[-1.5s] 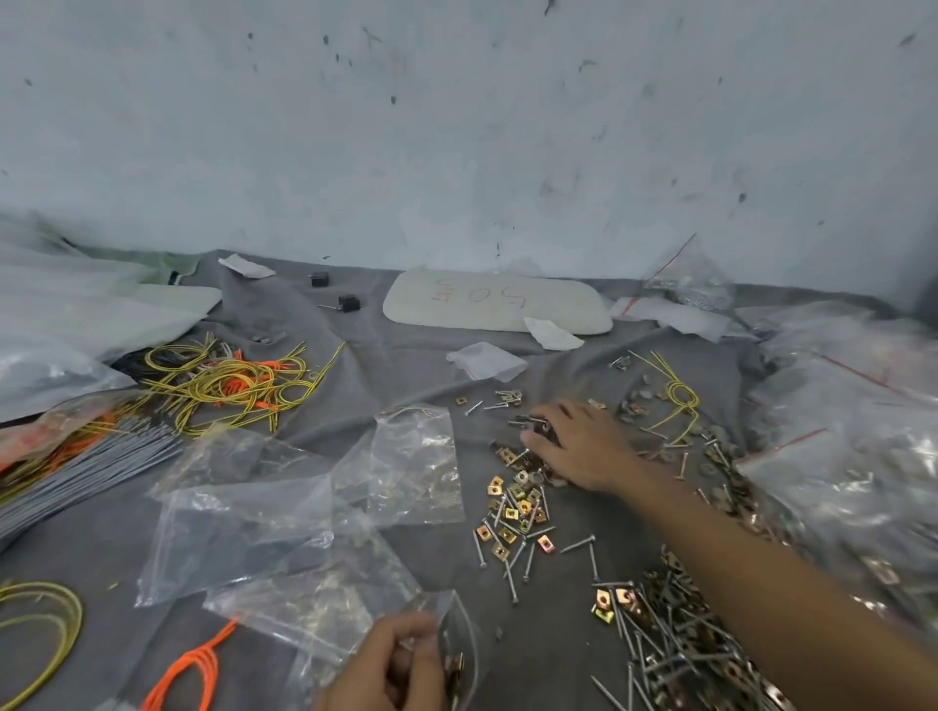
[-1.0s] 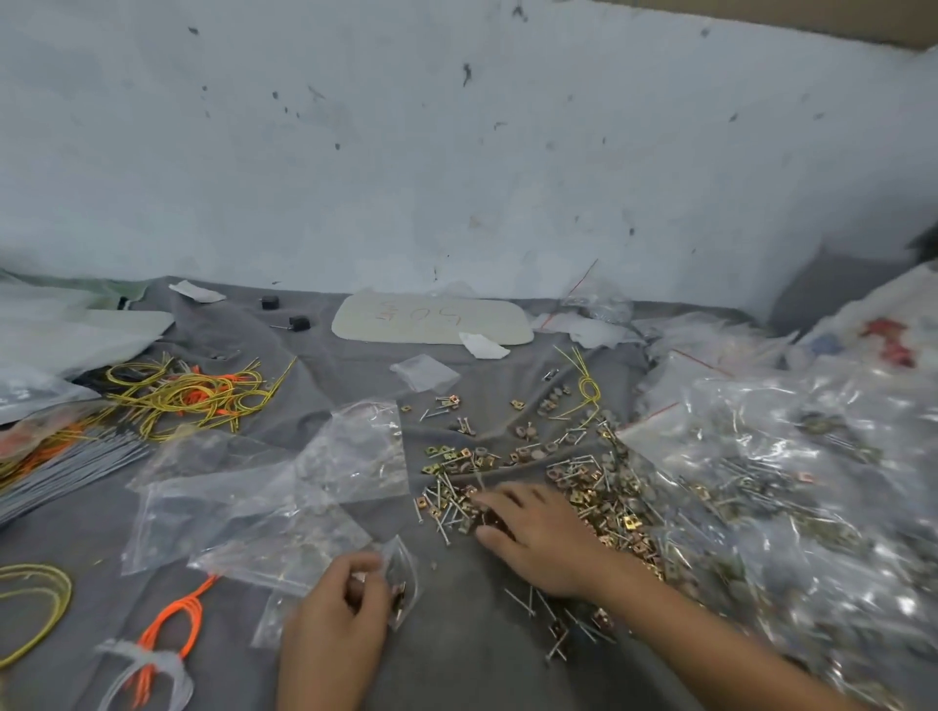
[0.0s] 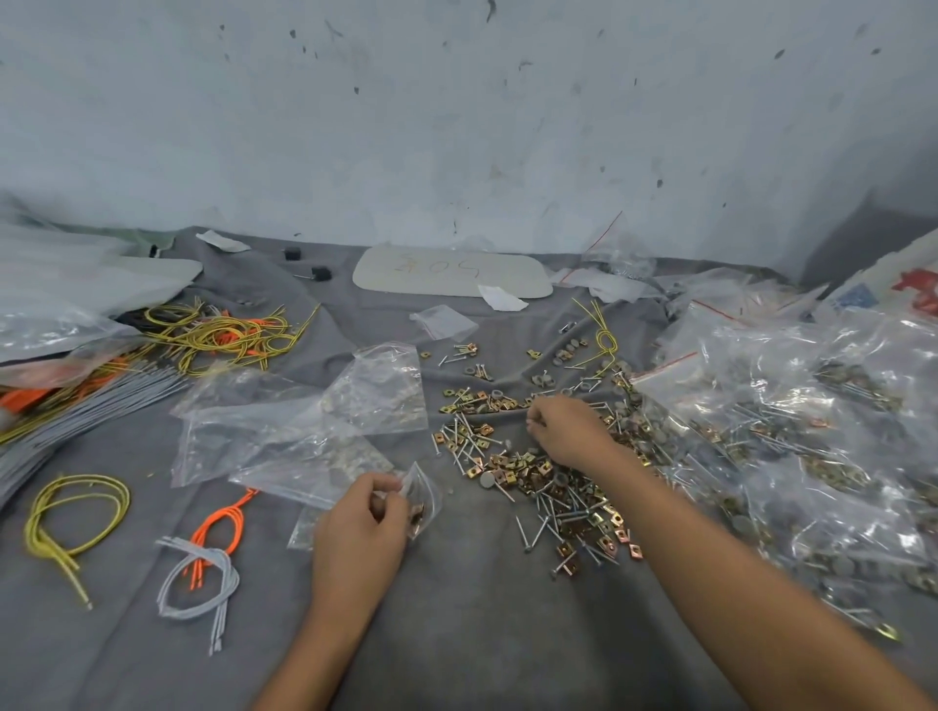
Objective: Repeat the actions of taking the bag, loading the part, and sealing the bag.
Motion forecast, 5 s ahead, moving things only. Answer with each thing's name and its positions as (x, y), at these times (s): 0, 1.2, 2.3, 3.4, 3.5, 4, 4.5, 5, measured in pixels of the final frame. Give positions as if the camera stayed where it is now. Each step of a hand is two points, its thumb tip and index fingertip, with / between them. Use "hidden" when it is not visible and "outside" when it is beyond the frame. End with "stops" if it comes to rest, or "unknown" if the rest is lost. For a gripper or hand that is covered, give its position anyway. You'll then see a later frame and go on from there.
left hand: (393, 499)/(402, 494) (424, 524)/(421, 502) (407, 530)/(389, 567) (408, 527)/(384, 550) stops
right hand: (530, 419)/(532, 426) (494, 500)/(481, 467) (460, 500)/(462, 493) (570, 472)/(573, 461) (566, 472)/(570, 463) (431, 525)/(438, 524) (420, 540)/(434, 542) (489, 498)/(508, 465)

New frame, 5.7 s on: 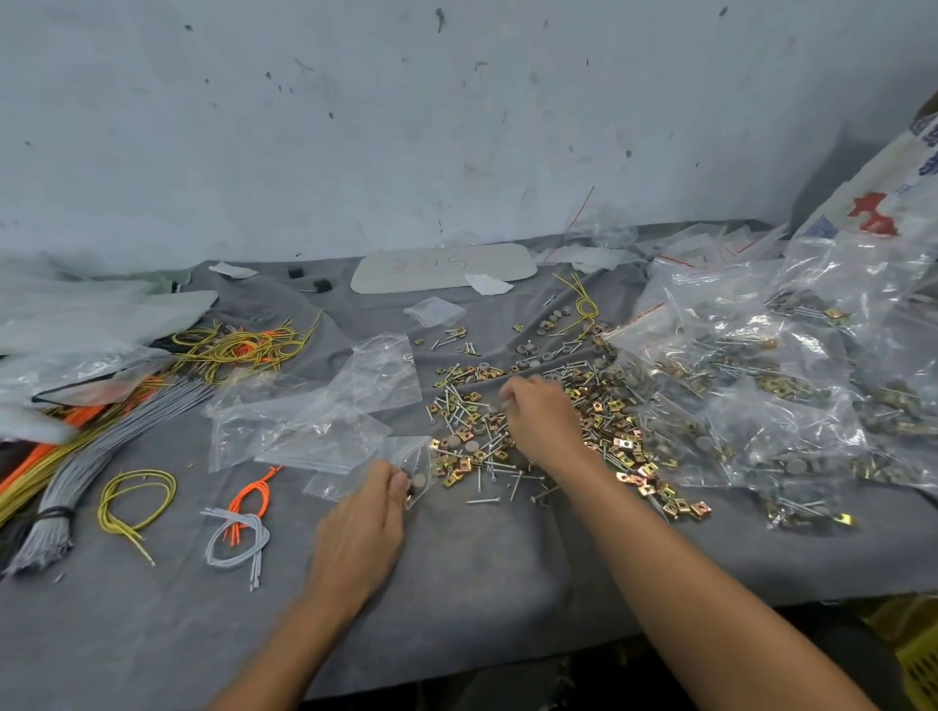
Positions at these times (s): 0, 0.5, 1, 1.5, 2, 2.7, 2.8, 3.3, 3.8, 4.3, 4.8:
right hand: (510, 398)/(505, 396) (503, 394)/(503, 400) (417, 477)/(421, 482) (427, 468)/(418, 460) (473, 444)/(479, 443) (421, 470)/(428, 475) (422, 473)/(426, 477) (463, 450)/(448, 426) (456, 456)/(450, 434) (427, 470)/(428, 473) (450, 472)/(428, 467)

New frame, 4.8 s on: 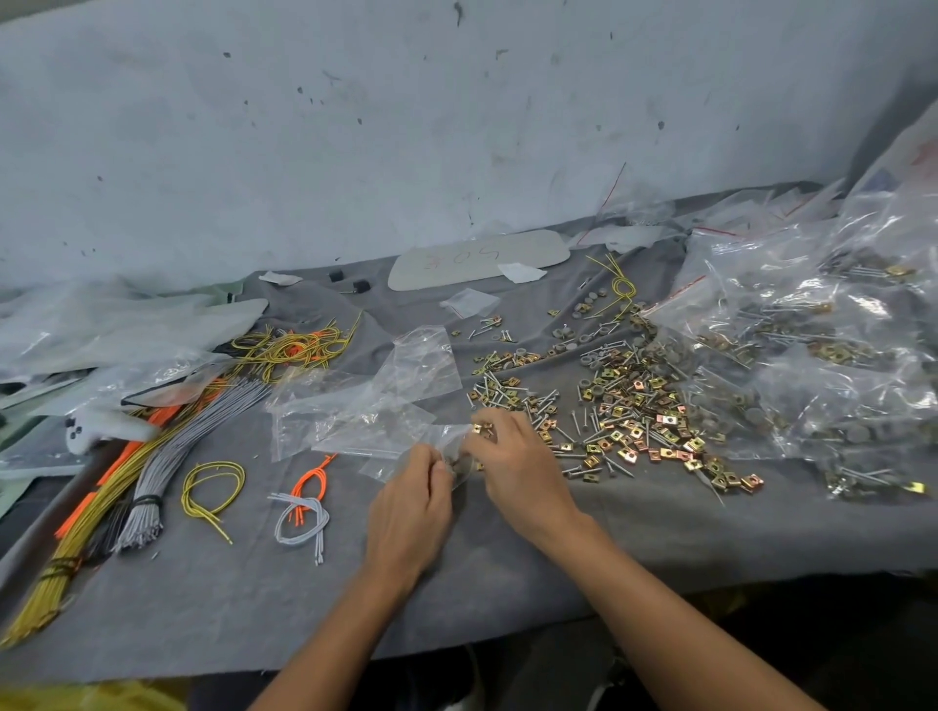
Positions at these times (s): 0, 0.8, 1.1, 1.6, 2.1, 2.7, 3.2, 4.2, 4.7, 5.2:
small clear zip bag: (422, 452) (405, 431) (386, 429) (418, 474) (426, 442) (436, 451) (428, 447) (396, 436) (399, 442) hidden
small clear zip bag: hidden hidden hidden hidden hidden hidden hidden (420, 364) (411, 370) (411, 404)
left hand: (440, 461)/(434, 480) (392, 412)/(391, 413) (353, 363)/(363, 362) (389, 416)/(397, 416) (400, 381)/(408, 377) (408, 381)/(415, 379) (401, 385)/(412, 391) (402, 387)/(403, 384) (410, 375)/(394, 378) (390, 378)/(411, 374)
right hand: (492, 453)/(471, 449) (521, 430)/(498, 420) (512, 432)/(494, 420) (468, 391)/(458, 364) (409, 377)/(422, 376) (433, 384)/(448, 381) (495, 475)/(496, 390) (502, 461)/(489, 456) (490, 469)/(498, 467) (523, 422)/(513, 445)

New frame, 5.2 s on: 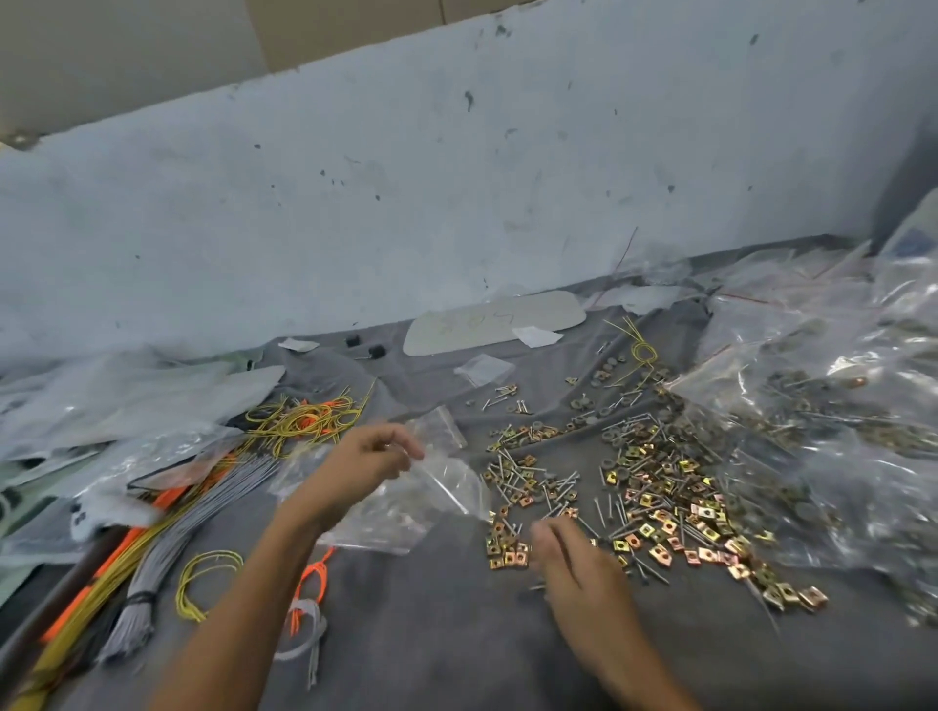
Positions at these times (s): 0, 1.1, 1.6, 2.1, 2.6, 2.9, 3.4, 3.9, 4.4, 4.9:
small clear zip bag: (418, 498) (428, 555) (414, 589) (396, 570) (401, 557) (399, 555) (405, 558) stops
left hand: (397, 465)/(417, 463) (442, 616)/(441, 626) (458, 596)/(472, 564) (428, 592)/(436, 572) (434, 564)/(446, 545) (429, 565)/(444, 544) (430, 565)/(445, 544) (428, 566)/(443, 543) (434, 568)/(448, 540) (427, 567)/(440, 539)
right hand: (539, 527)/(529, 549) (495, 607)/(470, 580) (503, 614)/(461, 576) (497, 602)/(475, 570) (504, 559)/(508, 548) (494, 545)/(499, 547) (511, 533)/(507, 517) (471, 564)/(481, 544) (456, 595)/(462, 581) (502, 559)/(497, 555)

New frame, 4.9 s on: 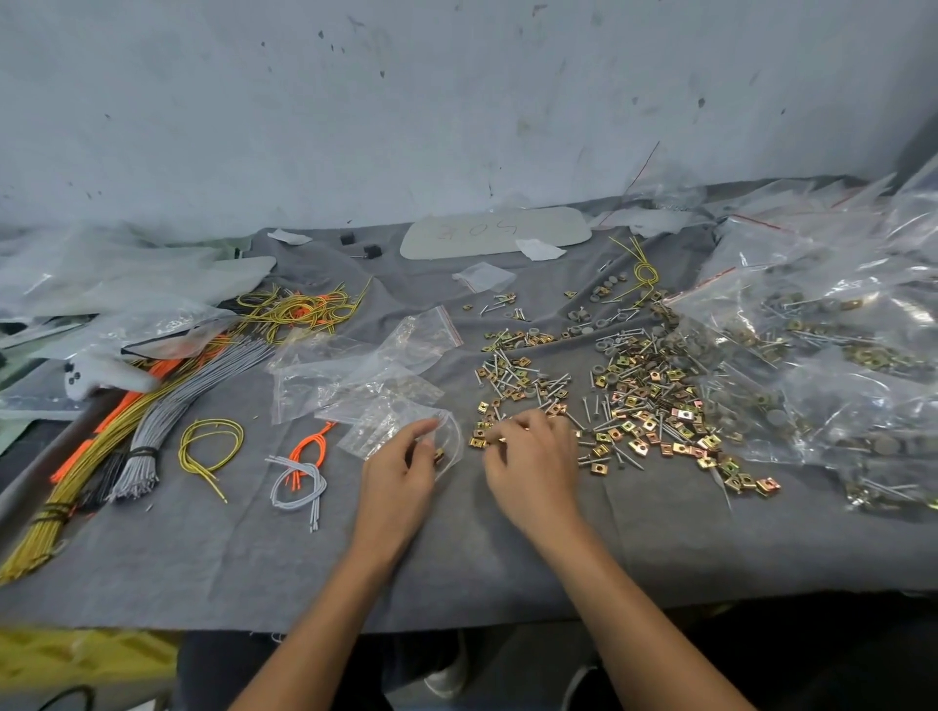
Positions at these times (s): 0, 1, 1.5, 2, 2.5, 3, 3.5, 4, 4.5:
silver screw: hidden hidden hidden hidden (573, 460) (573, 460) (525, 470) (491, 454) hidden
right hand: (493, 439)/(488, 436) (496, 437)/(487, 421) (494, 431)/(488, 425) (493, 435)/(480, 424) (476, 429)/(474, 429) (466, 471)/(436, 447) (545, 443)/(533, 435) (504, 459)/(507, 462) (460, 445)/(455, 438)

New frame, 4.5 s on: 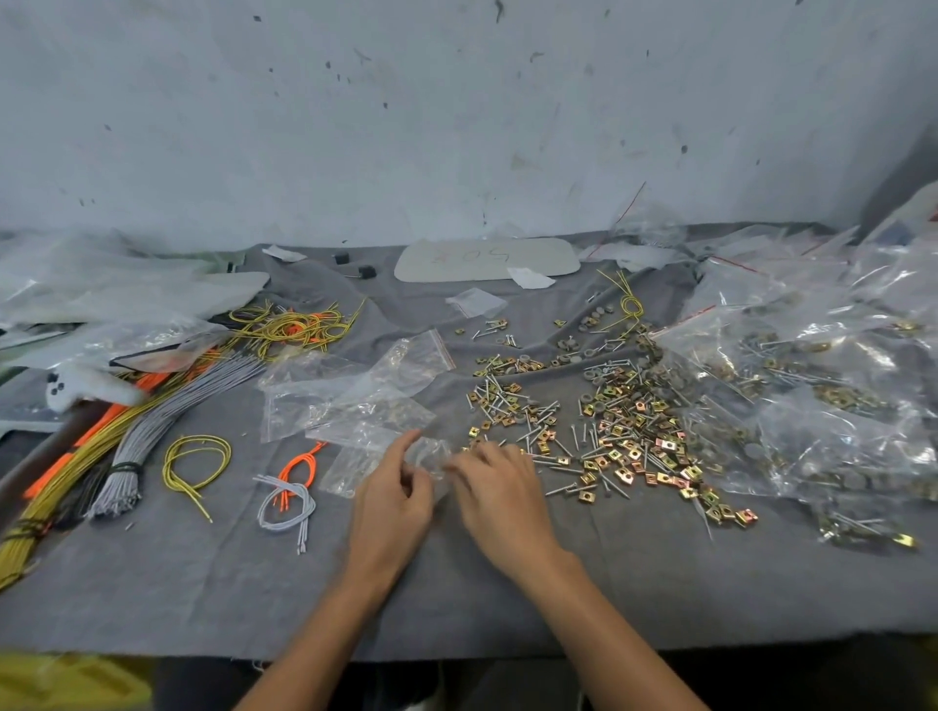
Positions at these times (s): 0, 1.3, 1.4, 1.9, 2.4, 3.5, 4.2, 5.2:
left hand: (421, 470)/(422, 433) (431, 492)/(425, 466) (428, 494)/(421, 474) (427, 492)/(424, 479) (425, 490)/(422, 477) stops
right hand: (452, 470)/(447, 462) (457, 486)/(460, 489) (441, 490)/(438, 487) (571, 481)/(559, 472) (564, 469)/(550, 461) (516, 444)/(508, 435) (551, 452)/(558, 449) (447, 477)/(440, 479)

